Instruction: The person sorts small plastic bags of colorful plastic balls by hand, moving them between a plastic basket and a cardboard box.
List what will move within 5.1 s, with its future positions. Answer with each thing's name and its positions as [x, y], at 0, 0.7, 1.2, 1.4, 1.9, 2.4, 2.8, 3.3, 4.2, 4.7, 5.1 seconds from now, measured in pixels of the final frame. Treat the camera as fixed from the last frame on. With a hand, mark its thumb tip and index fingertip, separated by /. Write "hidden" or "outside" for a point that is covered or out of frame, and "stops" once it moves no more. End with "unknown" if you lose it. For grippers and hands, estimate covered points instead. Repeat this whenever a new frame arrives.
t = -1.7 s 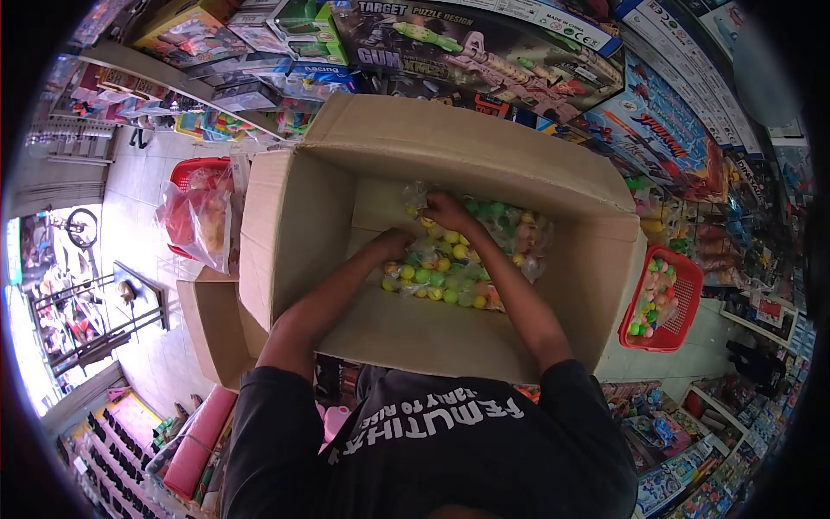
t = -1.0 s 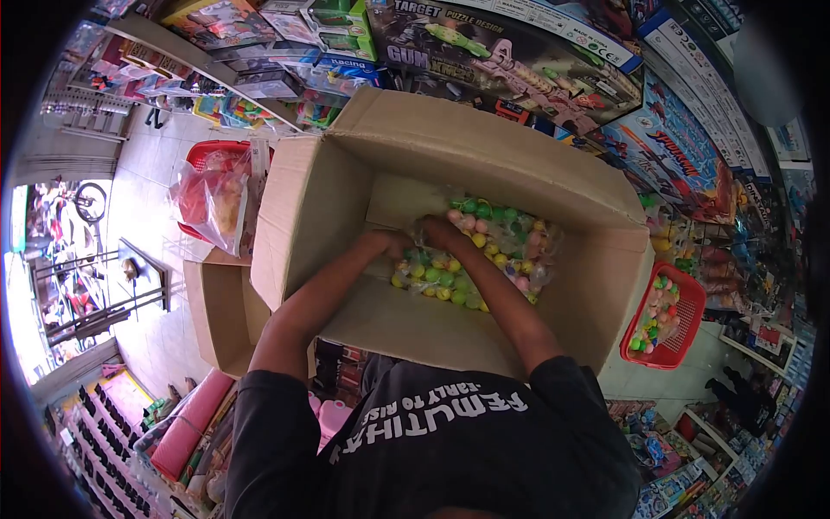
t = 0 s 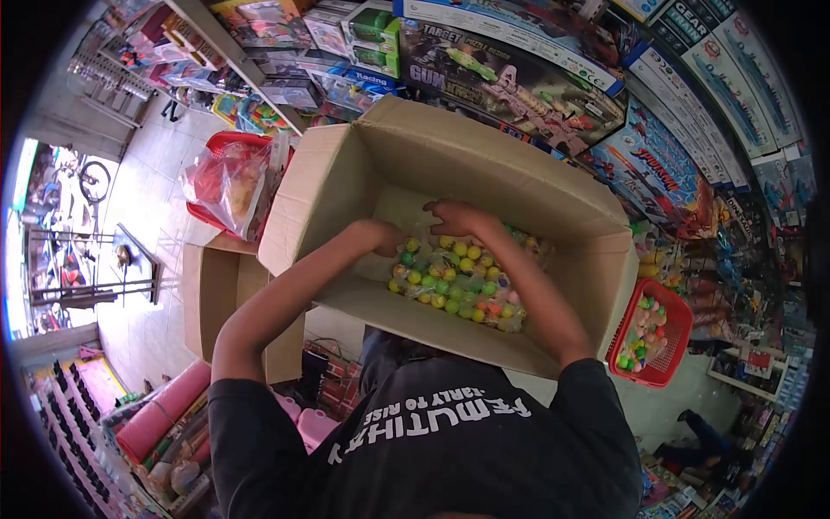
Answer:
clear bag of yellow smiley balls: hidden hidden hidden hidden hidden hidden hidden [626, 322] [641, 321] [666, 333] [657, 333]
left hand: [390, 256]/[398, 243] [369, 377]/[379, 368] [391, 375]/[393, 371] [407, 382]/[407, 380] [483, 380]/[480, 376] [563, 393]/[566, 386] [636, 368]/[642, 363] [637, 322]/[644, 316] [640, 325]/[647, 319] [661, 340]/[661, 330] [661, 323]/[656, 320]
right hand: [433, 232]/[429, 210] [395, 379]/[390, 360] [467, 372]/[468, 369] [500, 377]/[500, 377] [542, 406]/[540, 406] [580, 408]/[575, 404] [646, 396]/[640, 391] [622, 326]/[625, 316] [639, 333]/[644, 326] [661, 348]/[666, 339] [661, 333]/[665, 324]

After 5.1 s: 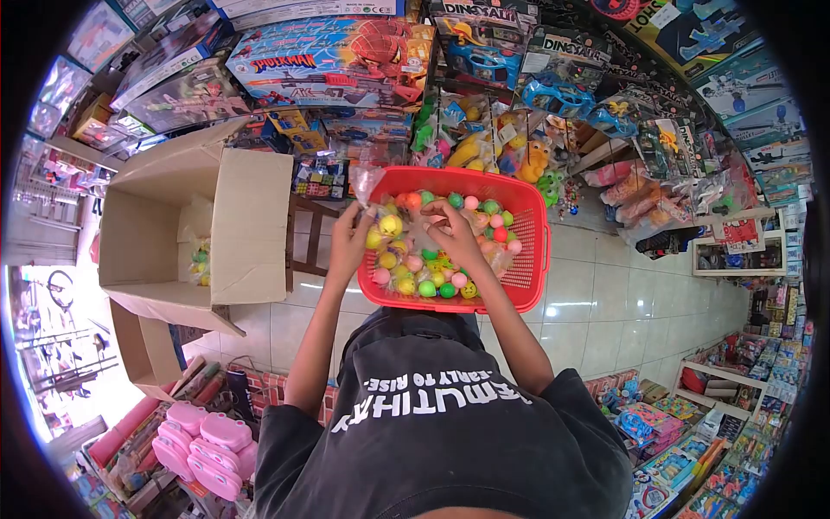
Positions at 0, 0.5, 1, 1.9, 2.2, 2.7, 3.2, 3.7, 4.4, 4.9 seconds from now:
clear bag of yellow smiley balls: [381, 227] [360, 239] [361, 246] [403, 242] [424, 266] [386, 346] [298, 385] [188, 385] [112, 324] [107, 236]
clear bag of yellow smiley balls: hidden hidden [407, 242] [448, 237] [459, 260] [415, 342] [324, 371] [200, 374] [131, 295] [157, 229]
left hand: [375, 211]/[376, 212] [349, 221]/[352, 226] [351, 226]/[356, 227] [401, 238]/[402, 219] [428, 266]/[426, 242] [399, 347]/[386, 318] [290, 386]/[291, 354] [185, 385]/[181, 361] [113, 323]/[111, 308] [109, 237]/[116, 230]
right hand: [426, 228]/[426, 213] [394, 264]/[380, 247] [398, 261]/[382, 238] [456, 240]/[455, 221] [468, 263]/[462, 251] [423, 351]/[422, 336] [335, 373]/[335, 362] [210, 372]/[209, 362] [138, 292]/[137, 282] [163, 226]/[167, 219]

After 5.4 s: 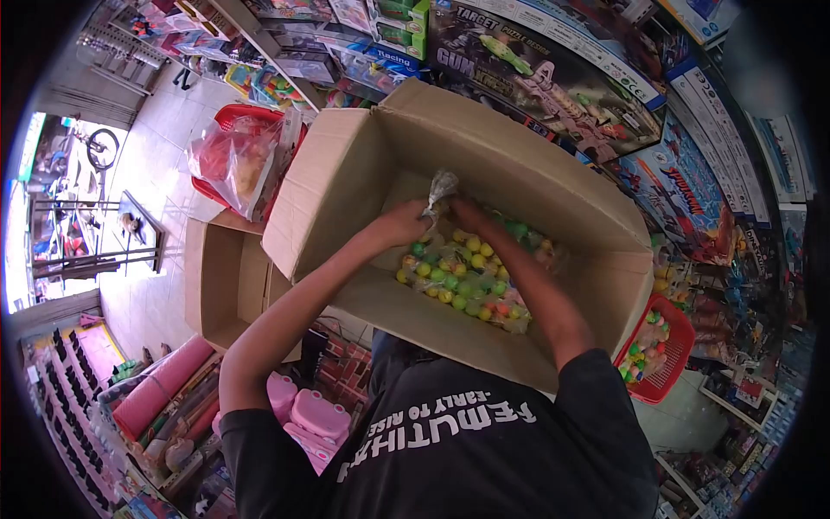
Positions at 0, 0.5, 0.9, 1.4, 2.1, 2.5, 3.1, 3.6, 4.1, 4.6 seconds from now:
clear bag of yellow smiley balls: [431, 210] [420, 199] [417, 201] [428, 203] [444, 209] [443, 217] [452, 219] [445, 222] stops
clear bag of yellow smiley balls: [450, 215] [443, 226] [446, 232] stops
left hand: [436, 217]/[430, 215] [427, 204]/[423, 198] [424, 206]/[419, 200] [447, 200]/[445, 193] [443, 218]/[448, 193] [426, 217]/[438, 207] [435, 232]/[448, 213] [419, 228]/[432, 214] [338, 390]/[359, 379] [390, 332]/[390, 325]
right hand: [444, 217]/[442, 203] [444, 235]/[441, 219] [453, 217]/[442, 202] [443, 214]/[437, 191] [454, 215]/[455, 201] [455, 231]/[452, 216] [463, 231]/[476, 198] [472, 257]/[469, 220] [465, 423]/[457, 404] [446, 369]/[450, 361]

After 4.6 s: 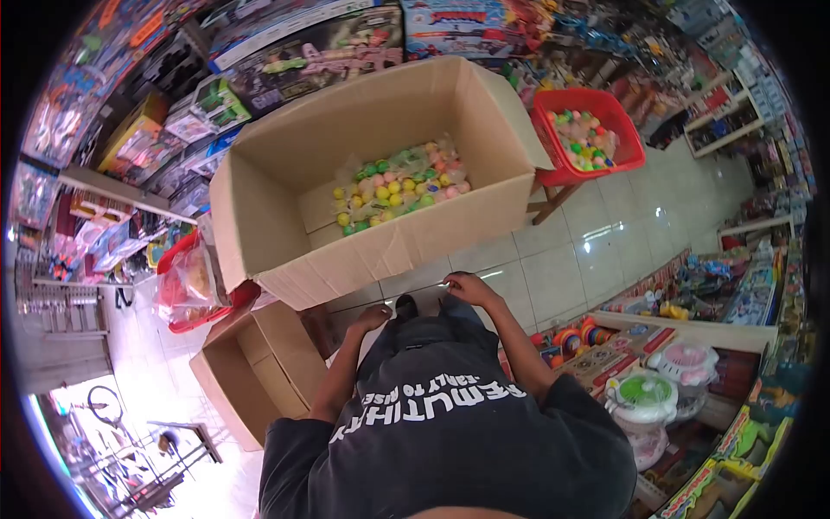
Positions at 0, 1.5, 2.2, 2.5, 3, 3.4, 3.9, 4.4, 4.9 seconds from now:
clear bag of green balls: hidden [578, 120] [538, 127] [543, 127] [576, 128] [582, 135] stops
clear bag of orange balls: hidden [547, 118] [547, 118] [547, 118] [547, 118] [547, 118] [547, 118] [552, 123] [568, 125]
left hand: [391, 314]/[389, 311] [585, 149]/[583, 147] [554, 119]/[553, 112] [556, 121]/[555, 114] [578, 127]/[570, 121] [586, 134]/[573, 130] [572, 129]/[566, 133] stops
right hand: [447, 291]/[445, 284] [612, 179]/[602, 179] [538, 141]/[540, 125] [543, 138]/[544, 126] [579, 125]/[568, 127] [577, 131]/[565, 135] [563, 120]/[559, 110] [557, 128]/[551, 112] [572, 119]/[566, 115]

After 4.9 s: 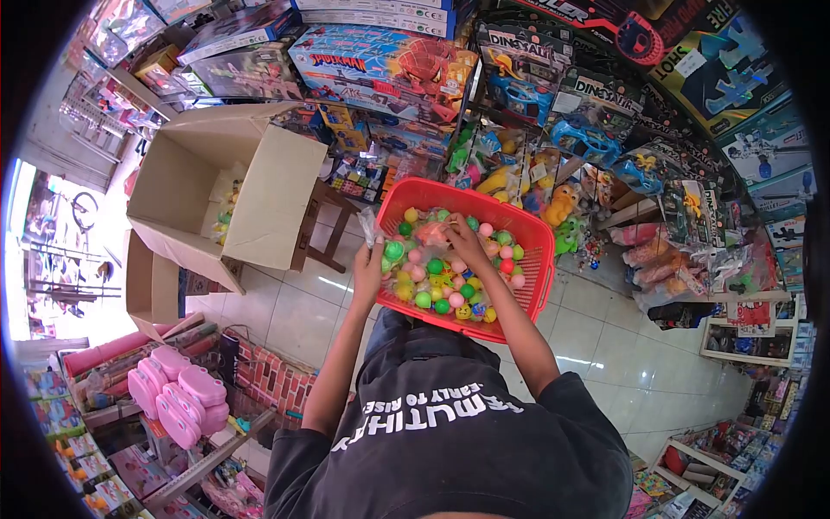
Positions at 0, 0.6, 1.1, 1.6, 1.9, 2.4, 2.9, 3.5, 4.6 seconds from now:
clear bag of green balls: [388, 252] [385, 247] [302, 277] [207, 319] [183, 337] [150, 292] [126, 209] [134, 153] [141, 156]
clear bag of orange balls: [433, 235] [417, 249] [334, 275] [224, 321] [195, 328] [157, 290] [161, 204] [194, 171] [237, 176]
left hand: [380, 239]/[388, 240] [383, 249]/[393, 235] [315, 277]/[323, 262] [213, 315]/[227, 305] [178, 325]/[194, 316] [145, 285]/[156, 277] [128, 207]/[132, 199] [137, 153]/[141, 146] [147, 157]/[152, 151]
right hand: [443, 230]/[444, 221] [422, 233]/[411, 239] [349, 242]/[346, 248] [228, 329]/[203, 314] [193, 335]/[177, 321] [160, 288]/[151, 279] [160, 197]/[157, 188] [191, 169]/[194, 162] [237, 187]/[232, 178]

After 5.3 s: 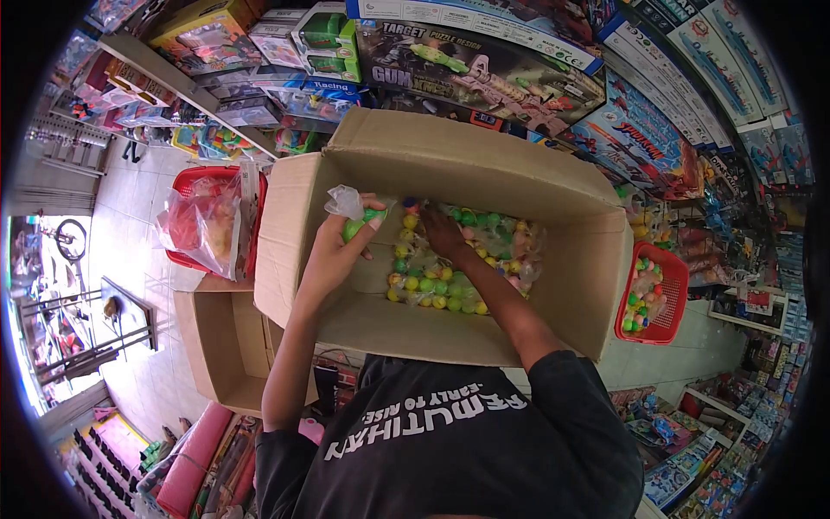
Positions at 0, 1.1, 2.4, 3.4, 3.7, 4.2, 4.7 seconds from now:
clear bag of green balls: [361, 222] [393, 248] [374, 289] [382, 296] [389, 319] [389, 319] hidden
left hand: [377, 222]/[379, 211] [389, 259]/[387, 235] [371, 288]/[365, 281] [373, 307]/[370, 284] [408, 300]/[406, 278] [417, 413]/[419, 401] [416, 375]/[413, 369]
right hand: [432, 232]/[424, 206] [400, 255]/[395, 250] [388, 287]/[389, 283] [419, 282]/[410, 264] [430, 286]/[419, 266] [436, 425]/[425, 409] [474, 364]/[472, 360]

